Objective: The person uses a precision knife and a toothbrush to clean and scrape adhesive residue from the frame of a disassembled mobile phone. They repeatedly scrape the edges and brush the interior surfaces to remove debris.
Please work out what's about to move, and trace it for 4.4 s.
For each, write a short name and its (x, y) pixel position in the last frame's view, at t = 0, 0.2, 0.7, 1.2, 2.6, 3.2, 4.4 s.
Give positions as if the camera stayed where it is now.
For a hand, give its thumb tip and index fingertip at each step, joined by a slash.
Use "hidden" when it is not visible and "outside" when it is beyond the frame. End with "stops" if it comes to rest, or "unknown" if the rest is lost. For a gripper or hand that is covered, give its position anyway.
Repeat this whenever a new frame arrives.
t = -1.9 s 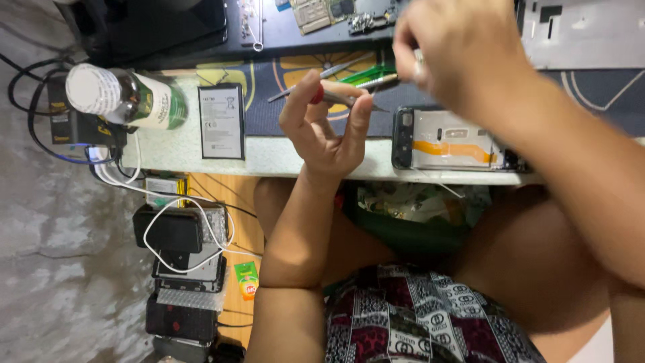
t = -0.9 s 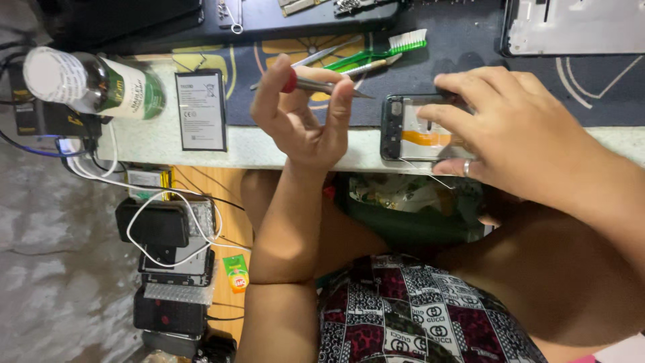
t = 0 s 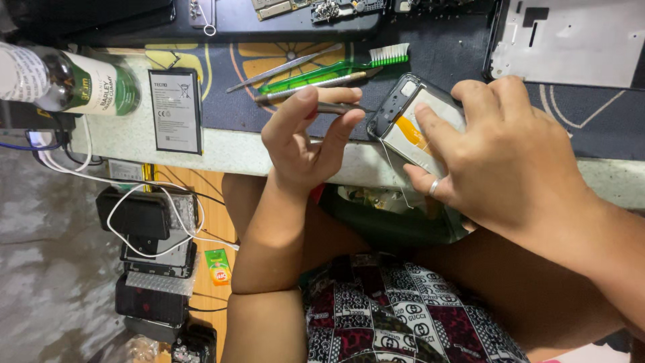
red-capped precision screwdriver: (335, 108) (338, 114) (340, 131) (342, 130) (345, 124) (325, 108) (296, 115)
phone frame with orange flex cable: (435, 136) (436, 136) (433, 137) (434, 137) (437, 138) (432, 139) (415, 157)
left hand: (357, 116)/(307, 84) (358, 120)/(308, 90) (361, 127)/(338, 107) (363, 128)/(328, 105) (368, 131)/(308, 118) (351, 110)/(293, 93) (293, 124)/(291, 120)
right hand: (418, 171)/(426, 114) (419, 171)/(426, 111) (420, 172)/(426, 113) (419, 174)/(428, 115) (424, 173)/(427, 111) (419, 170)/(427, 111) (381, 170)/(372, 121)

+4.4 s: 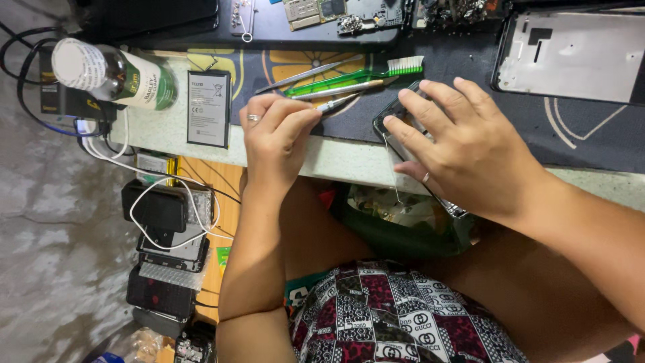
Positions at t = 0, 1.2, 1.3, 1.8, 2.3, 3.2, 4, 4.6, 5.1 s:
phone frame with orange flex cable: (429, 151) (434, 159) (435, 158) (432, 165) (423, 167) stops
metal precision knife: (338, 91) (303, 90) (299, 90) (300, 132) (347, 180) (347, 184) (344, 180) (340, 177) (369, 191)
left hand: (317, 119)/(316, 114) (318, 73)/(316, 64) (294, 93)/(277, 84) (327, 140)/(329, 122) (373, 157)/(366, 153) (372, 156)/(362, 155) (369, 154)/(361, 153) (369, 149)/(361, 147) (379, 165)/(376, 162)
right hand: (396, 164)/(391, 117) (405, 141)/(401, 92) (411, 129)/(404, 88) (416, 117)/(410, 91) (399, 127)/(389, 104) stops

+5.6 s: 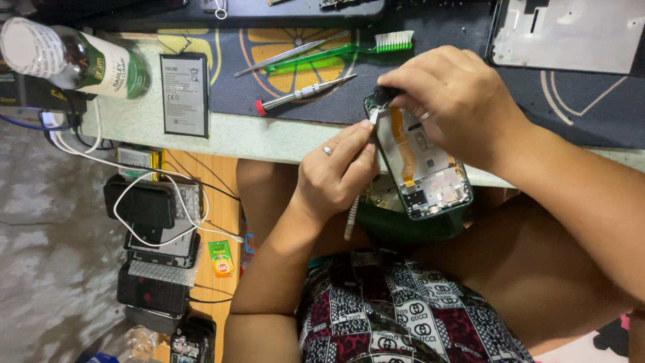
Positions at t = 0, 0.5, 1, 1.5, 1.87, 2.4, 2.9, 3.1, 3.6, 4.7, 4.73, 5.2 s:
red-capped precision screwdriver: (304, 93) (304, 93) (304, 93) (304, 93) (304, 93) (304, 93) (304, 93) (304, 93) (304, 93) (318, 84) (317, 85) (315, 70)
phone frame with orange flex cable: (419, 154) (418, 148) (418, 148) (418, 148) (416, 138) (433, 108) (454, 99) (454, 99) (457, 102) (452, 107) stops
metal precision knife: (361, 182) (357, 179) (355, 180) (346, 183) (347, 191) (334, 160) (335, 165) (328, 159) (344, 153) (346, 148) stops
small black speaker module: (386, 95) (428, 64) (421, 77) (484, 61) (422, 204) (457, 183) (485, 166) hidden hidden (428, 154) stops
left hand: (372, 151)/(369, 144) (370, 147)/(366, 144) (368, 142)/(362, 143) (362, 143)/(353, 144) (364, 141)/(353, 139) (352, 128)/(356, 111) (356, 139)/(368, 119) (351, 122)/(357, 108) (376, 134)/(376, 100) (361, 111)/(361, 98) (360, 109)/(359, 97) (350, 107)/(353, 78)
right hand: (399, 98)/(391, 82) (442, 50)/(426, 27) (438, 62)/(423, 38) (483, 70)/(467, 37) (404, 219)/(424, 181) (477, 190)/(453, 150) (493, 179)/(487, 149) (466, 225)/(443, 208) (425, 226)/(425, 223) (446, 144)/(426, 121) (447, 144)/(426, 121) (443, 150)/(429, 121)

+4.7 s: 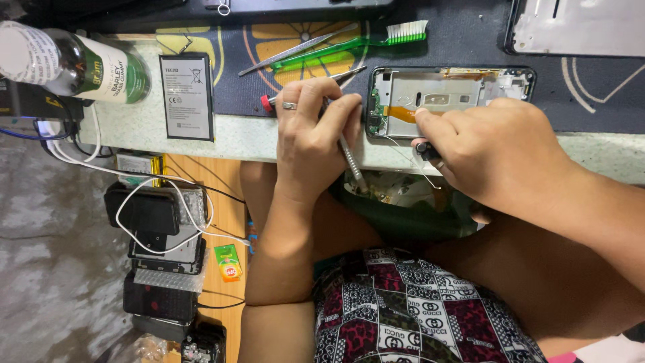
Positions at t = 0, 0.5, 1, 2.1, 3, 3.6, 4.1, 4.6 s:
red-capped precision screwdriver: (312, 86) (310, 71) (309, 76) stops
phone frame with orange flex cable: (450, 104) (452, 105) (449, 105) (445, 109) (443, 114) (428, 118) (436, 122) (424, 124)
metal precision knife: (344, 147) (345, 144) (327, 119) (318, 83) stops
green toothbrush: (349, 45) (349, 45) (349, 45) (349, 45) (352, 50) (316, 135) (347, 149) (347, 136)
small black speaker module: (427, 151) (429, 148) (427, 147) (431, 146) (426, 139) (425, 136) (424, 134) hidden
left hand: (357, 108)/(356, 96) (347, 106)/(349, 78) (314, 100)/(316, 73) (295, 93)/(291, 68) (331, 58)/(338, 38) (310, 162)/(306, 141) (329, 168)/(345, 147) (325, 155)/(346, 130)
right hand: (446, 142)/(425, 119) (443, 149)/(429, 119) (444, 152)/(430, 126) (418, 149)/(432, 129) (429, 146)/(408, 113) (413, 155)/(418, 104) (419, 158)/(399, 115) (407, 165)/(399, 118)

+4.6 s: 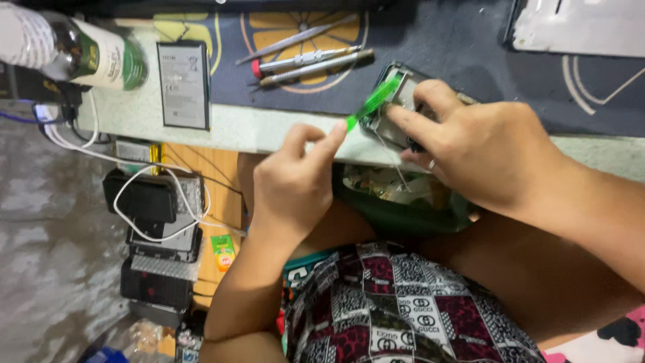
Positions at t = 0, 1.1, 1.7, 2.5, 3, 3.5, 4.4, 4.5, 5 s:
metal precision knife: (313, 69) (313, 69) (313, 69) (313, 69) (313, 69) (313, 69) (334, 78) (295, 94) (349, 171)
green toothbrush: (348, 126) (324, 74) (358, 46) (346, 27) (317, 33) (315, 41) stops
left hand: (324, 145)/(346, 119) (357, 110)/(361, 84) (381, 91)/(393, 67) (377, 71)/(381, 44) (298, 49)/(298, 28) (224, 63)/(222, 55) (302, 100)/(307, 85) (296, 99)/(291, 84) (358, 159)/(351, 159)

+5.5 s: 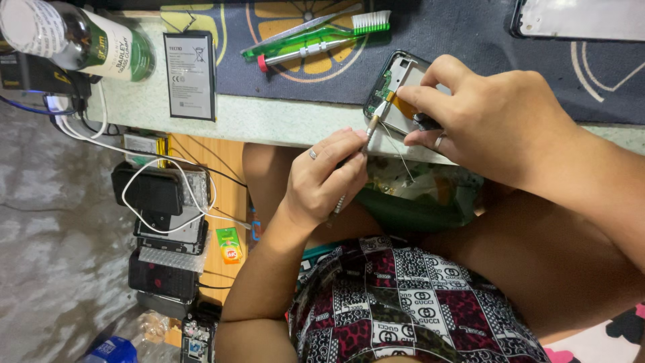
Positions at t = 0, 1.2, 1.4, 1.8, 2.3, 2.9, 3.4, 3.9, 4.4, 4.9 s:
phone frame with orange flex cable: (431, 107) (436, 106) (436, 107) (436, 107) (435, 107) (436, 107) (439, 107) (444, 106) (456, 107) (463, 111)
metal precision knife: (359, 156) (364, 150) (364, 149) (364, 148) (355, 154) (347, 153) (336, 146) (355, 151) (360, 159) (365, 168)
small black speaker module: (425, 121) (424, 122) (423, 122) (425, 123) (424, 122) (428, 121) (428, 125) (433, 128) (438, 137) (446, 143)
left hand: (363, 155)/(359, 155) (367, 158)/(365, 151) (364, 156)/(367, 147) (364, 152)/(363, 144) (363, 149)/(358, 143) (356, 145)/(353, 140) (348, 142)/(343, 139) (357, 153)/(361, 142) (362, 163)/(366, 153) (367, 167)/(371, 164)
right hand: (410, 141)/(406, 96) (414, 139)/(398, 96) (414, 140)/(398, 96) (414, 141)/(397, 97) (413, 140)/(399, 98) (412, 141)/(402, 98) (415, 141)/(399, 102) (424, 148)/(403, 99) (447, 158)/(406, 109) (469, 164)/(408, 116)

